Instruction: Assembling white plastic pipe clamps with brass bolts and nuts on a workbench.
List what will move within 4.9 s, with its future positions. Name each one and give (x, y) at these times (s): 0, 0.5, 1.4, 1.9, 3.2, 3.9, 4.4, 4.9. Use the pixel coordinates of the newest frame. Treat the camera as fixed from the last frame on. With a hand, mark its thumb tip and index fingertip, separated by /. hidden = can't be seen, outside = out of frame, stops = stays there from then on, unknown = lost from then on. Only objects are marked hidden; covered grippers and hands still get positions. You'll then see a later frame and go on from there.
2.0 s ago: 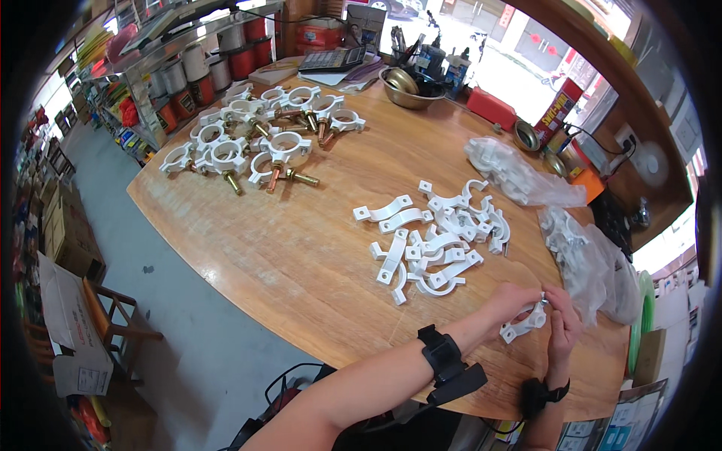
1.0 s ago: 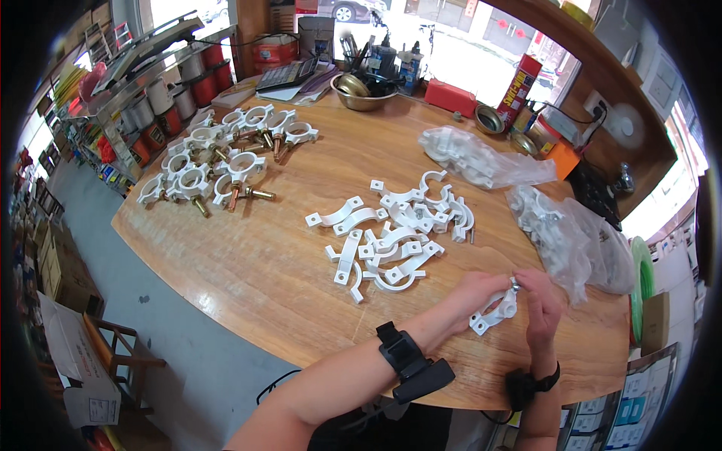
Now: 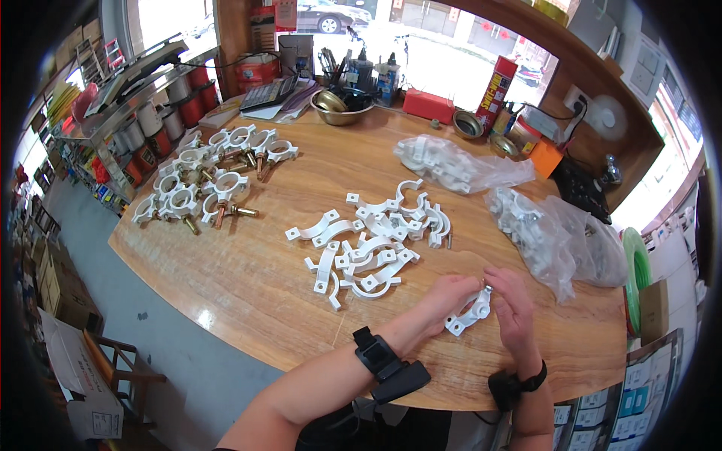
white plastic pipe clamp: (472, 312) (471, 306) (466, 313) (467, 314) (466, 311) (460, 301) (462, 308) (462, 312)
left hand: (481, 281)/(484, 290) (477, 277)/(482, 286) (478, 285)/(483, 294) (480, 285)/(483, 296) (476, 278)/(481, 294) (469, 268)/(478, 283) (473, 277)/(477, 291) (475, 281)/(478, 293)

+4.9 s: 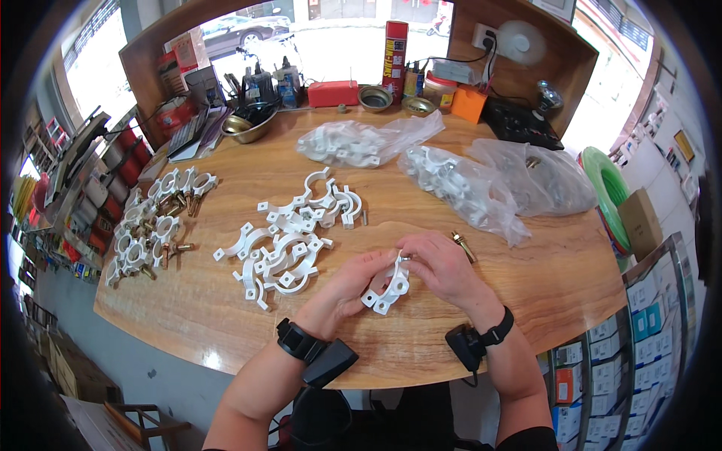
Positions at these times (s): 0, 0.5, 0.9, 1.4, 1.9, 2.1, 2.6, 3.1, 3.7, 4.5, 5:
white plastic pipe clamp: (388, 285) (388, 251) (394, 240) (394, 249) (323, 233) (311, 233) (350, 251) (354, 239) (367, 241) (365, 253) (390, 280)
small silver screw: (365, 216) (365, 216) (365, 216) (365, 216) (365, 216) (365, 216) (397, 226) (436, 239) hidden hidden (430, 234)
left hand: (391, 251)/(401, 262) (362, 229)/(388, 230) (373, 237)/(380, 224) (380, 244)/(387, 231) (290, 210)/(306, 212) (283, 209)/(299, 220) (321, 226)/(343, 219) (336, 217)/(343, 223) (334, 220)/(355, 220) (339, 243)/(360, 225) (386, 258)/(404, 254)
right hand: (410, 265)/(404, 252) (414, 259)/(412, 241) (414, 254)/(417, 235) (410, 259)/(411, 243) (429, 240)/(424, 231) (408, 239)/(405, 234) (356, 219)/(366, 215) (432, 206)/(422, 208) (393, 248)/(389, 273) (387, 259)/(378, 286) (439, 231)/(432, 212)

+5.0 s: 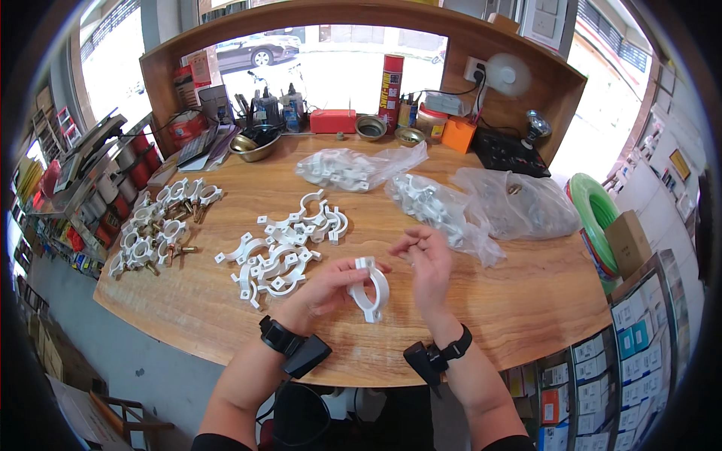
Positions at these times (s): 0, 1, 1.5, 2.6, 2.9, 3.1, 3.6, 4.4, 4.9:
white plastic pipe clamp: (369, 289) (369, 276) (370, 276) (369, 273) (343, 258) (338, 258) (346, 270) (353, 287) (353, 287)
small silver screw: (406, 250) (381, 251) (374, 254) (370, 255) hidden hidden hidden hidden hidden
small silver nut: (372, 280) (372, 280) (372, 280) (372, 280) (372, 280) (370, 280) (373, 280) (367, 261) (368, 262)
left hand: (365, 268)/(384, 267) (365, 264)/(374, 263) (370, 269)/(378, 262) (359, 256)/(364, 249) (327, 232)/(334, 232) (323, 229)/(332, 232) (344, 241)/(351, 247) (360, 253)/(364, 263) (362, 255)/(367, 265)
right hand: (414, 248)/(409, 231) (391, 254)/(394, 246) (381, 261)/(384, 252) (375, 258)/(376, 243) (382, 255)/(381, 251) (373, 280)/(376, 274) (376, 285)/(379, 281) (372, 269)/(375, 259) (373, 269)/(374, 260)

